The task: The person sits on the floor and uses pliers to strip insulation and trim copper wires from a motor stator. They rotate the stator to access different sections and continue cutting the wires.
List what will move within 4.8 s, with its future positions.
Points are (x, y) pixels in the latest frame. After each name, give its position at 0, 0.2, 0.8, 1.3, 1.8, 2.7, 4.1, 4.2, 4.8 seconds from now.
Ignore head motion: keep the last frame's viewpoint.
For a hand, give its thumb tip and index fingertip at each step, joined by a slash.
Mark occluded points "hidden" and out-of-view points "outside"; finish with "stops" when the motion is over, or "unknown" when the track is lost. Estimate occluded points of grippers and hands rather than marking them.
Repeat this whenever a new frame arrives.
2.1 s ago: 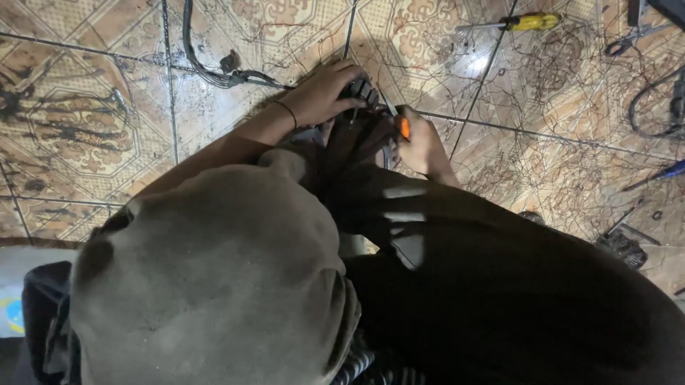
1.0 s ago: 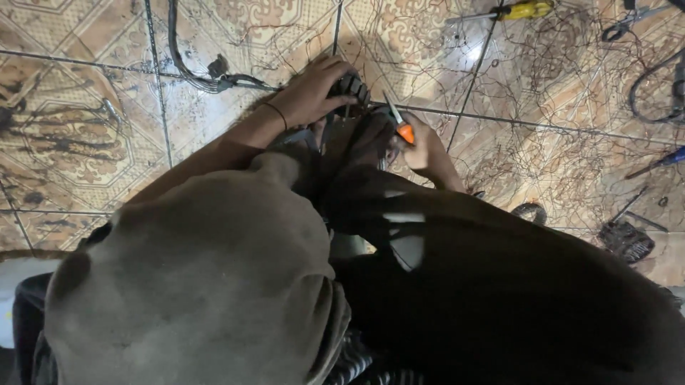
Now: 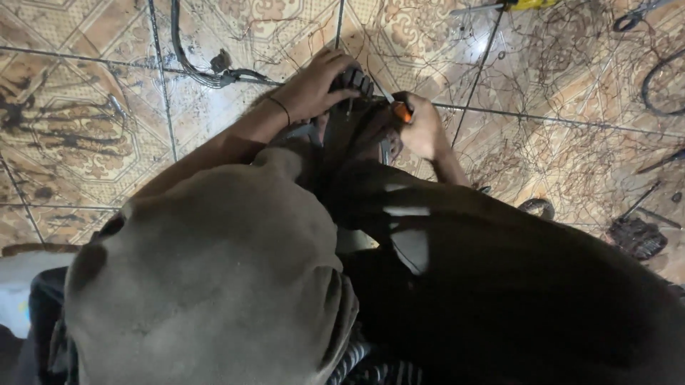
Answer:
motor stator with copper windings: (353, 84) (352, 89) (354, 89) (358, 91) (354, 79) (337, 97) stops
orange-handled needle-nose pliers: (397, 107) (404, 111) (394, 115) (391, 115) (402, 102) (378, 111) (386, 129) (379, 127) (386, 114)
left hand: (359, 93)/(360, 65) (359, 100)/(361, 68) (360, 101)/(361, 69) (362, 101)/(366, 75) (358, 91)/(360, 65) (348, 129)/(348, 53) (350, 133)/(350, 73) stops
right hand: (387, 120)/(387, 105) (399, 127)/(392, 120) (389, 125)/(391, 105) (382, 125)/(379, 115) (391, 112)/(389, 92) (382, 122)/(371, 115) (392, 147)/(393, 136) (391, 142)/(379, 129) (395, 126)/(383, 121)

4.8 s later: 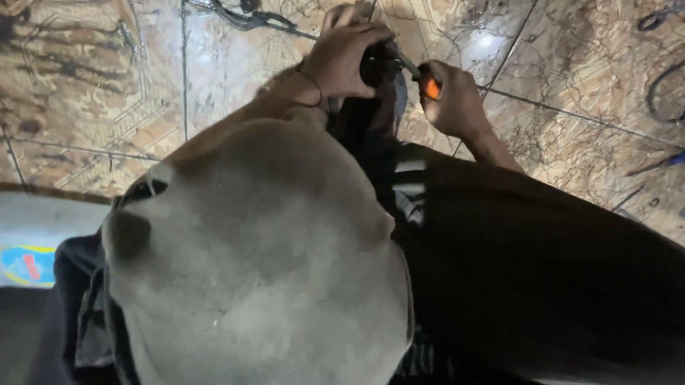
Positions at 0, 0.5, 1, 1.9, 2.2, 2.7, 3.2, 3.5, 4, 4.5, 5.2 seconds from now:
motor stator with copper windings: (377, 62) (377, 65) (376, 66) (377, 67) (376, 69) (398, 77) (390, 59) (402, 60) (404, 64) (382, 69) (377, 71)
orange-handled needle-nose pliers: (424, 81) (427, 80) (417, 84) (449, 102) (439, 131) (467, 91) (430, 40) (462, 73) (467, 115) (412, 105) (437, 151)
left hand: (382, 95)/(394, 33) (379, 97)/(394, 36) (381, 98)/(393, 34) (382, 101)/(397, 39) (382, 103)/(398, 41) (406, 103)/(411, 92) (396, 122)/(405, 118) (419, 42)/(424, 44) (417, 88)/(423, 56) (382, 111)/(400, 28) (382, 105)/(390, 35)
right hand: (430, 95)/(420, 89) (432, 92)/(424, 78) (415, 98)/(401, 87) (457, 108)/(445, 100) (443, 135)/(437, 126) (467, 101)/(458, 92) (427, 59)/(427, 25) (454, 88)/(457, 62) (458, 136)/(461, 109) (417, 134)/(416, 106) (439, 149)/(435, 158)

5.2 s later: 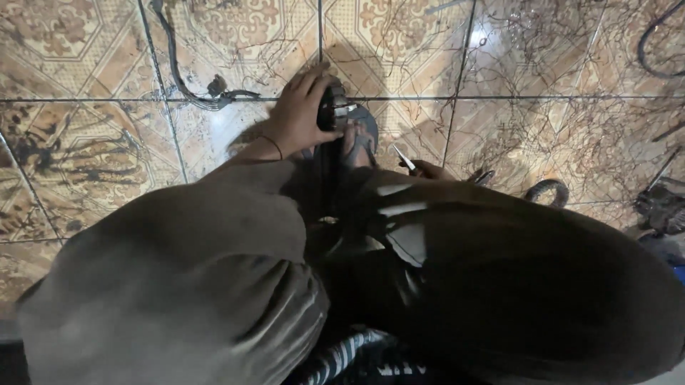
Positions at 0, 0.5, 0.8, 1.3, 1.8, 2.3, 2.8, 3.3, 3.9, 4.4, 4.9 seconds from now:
motor stator with copper windings: (331, 108) (330, 104) (323, 78) hidden hidden outside outside (350, 241) outside outside outside
orange-handled needle-nose pliers: (411, 165) (394, 118) (402, 111) (636, 250) outside outside (460, 347) (461, 320) (455, 294) (458, 304) outside
left hand: (344, 136)/(334, 75) (334, 141)/(331, 73) (343, 121)/(334, 52) unknown
right hand: (412, 162)/(410, 171) (405, 144)/(382, 113) (406, 125)/(390, 113) (628, 286)/(597, 209) outside outside/(469, 370) (476, 365)/(438, 340) (471, 336)/(445, 308) (459, 315)/(443, 278) (458, 322)/(440, 287) outside/(430, 384)

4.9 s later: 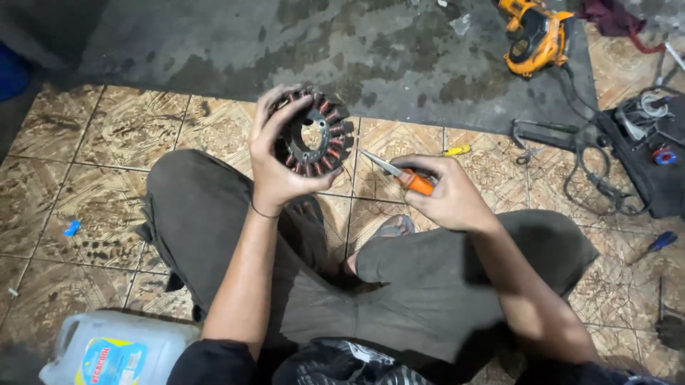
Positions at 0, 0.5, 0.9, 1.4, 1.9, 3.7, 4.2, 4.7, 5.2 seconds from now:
motor stator with copper windings: (309, 134) (305, 147) (323, 137) (327, 123) (349, 144) hidden hidden (355, 178) (353, 175)
orange-handled needle-nose pliers: (408, 179) (400, 205) (395, 191) (393, 164) (390, 147) (367, 196) (387, 202) (387, 191) (381, 171)
left hand: (343, 172)/(306, 100) (313, 208)/(294, 113) (347, 179)/(316, 102) (357, 150)/(326, 95) (365, 161)/(340, 125) unknown
right hand: (409, 194)/(391, 164) (401, 228)/(381, 204) (393, 207)/(378, 177) (392, 177)/(385, 153) (387, 163)/(384, 157) (376, 202)/(375, 204) (391, 205)/(390, 208) (390, 192)/(393, 199) (378, 181)/(379, 179)

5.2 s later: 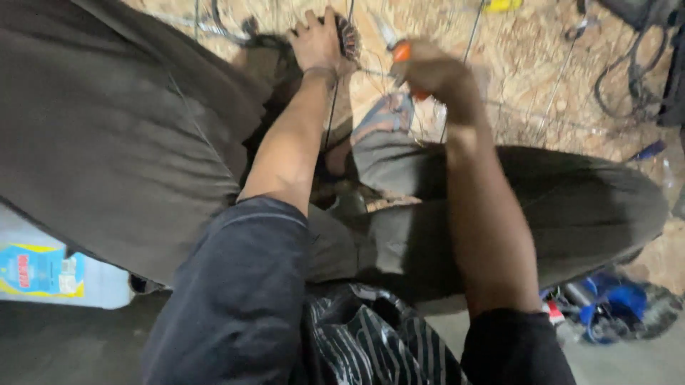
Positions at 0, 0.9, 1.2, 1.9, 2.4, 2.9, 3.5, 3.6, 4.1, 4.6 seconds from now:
motor stator with copper windings: (345, 38) outside outside outside outside outside outside outside outside (506, 21)
orange-handled needle-nose pliers: (400, 51) outside outside outside (575, 88) (474, 72) (482, 41) (472, 51) (497, 62) (467, 60)
left hand: (351, 59)/(327, 7) outside outside unknown
right hand: (394, 70)/(392, 63) (399, 0)/outside outside (572, 20)/(582, 1) (559, 118)/(541, 66) (467, 101)/(462, 66) (446, 82)/(456, 54) (447, 66)/(459, 34) (473, 86)/(483, 57) (448, 75)/(486, 1)

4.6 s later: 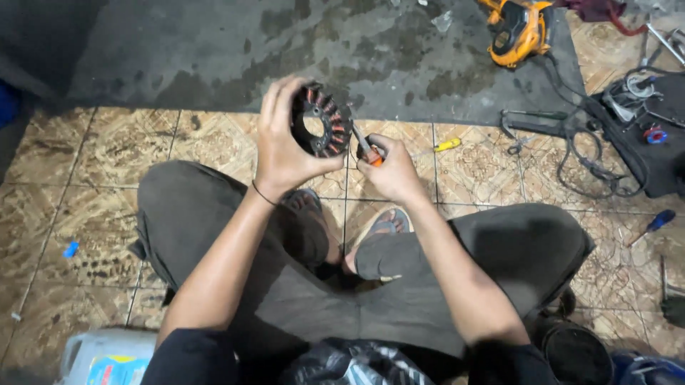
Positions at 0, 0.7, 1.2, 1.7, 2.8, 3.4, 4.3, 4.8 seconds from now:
motor stator with copper windings: (320, 122) (314, 132) (332, 135) (326, 117) (342, 154) (350, 179) (351, 181) (348, 185)
orange-handled needle-nose pliers: (370, 153) (370, 175) (383, 163) (384, 166) (370, 161) (365, 184) (369, 188) (367, 194)
left hand: (354, 146)/(308, 74) (308, 177)/(318, 86) (330, 149)/(344, 98) (346, 147)/(318, 75) (353, 163)/(330, 147) (349, 182)/(349, 173) (351, 194)/(342, 168) (353, 198)/(340, 172)
right hand: (360, 160)/(371, 130) (356, 191)/(359, 170) (373, 183)/(376, 163) (380, 176)/(375, 163) (367, 174)/(367, 171) (364, 194)/(364, 189) (371, 193)/(369, 196) (369, 194)/(368, 198)

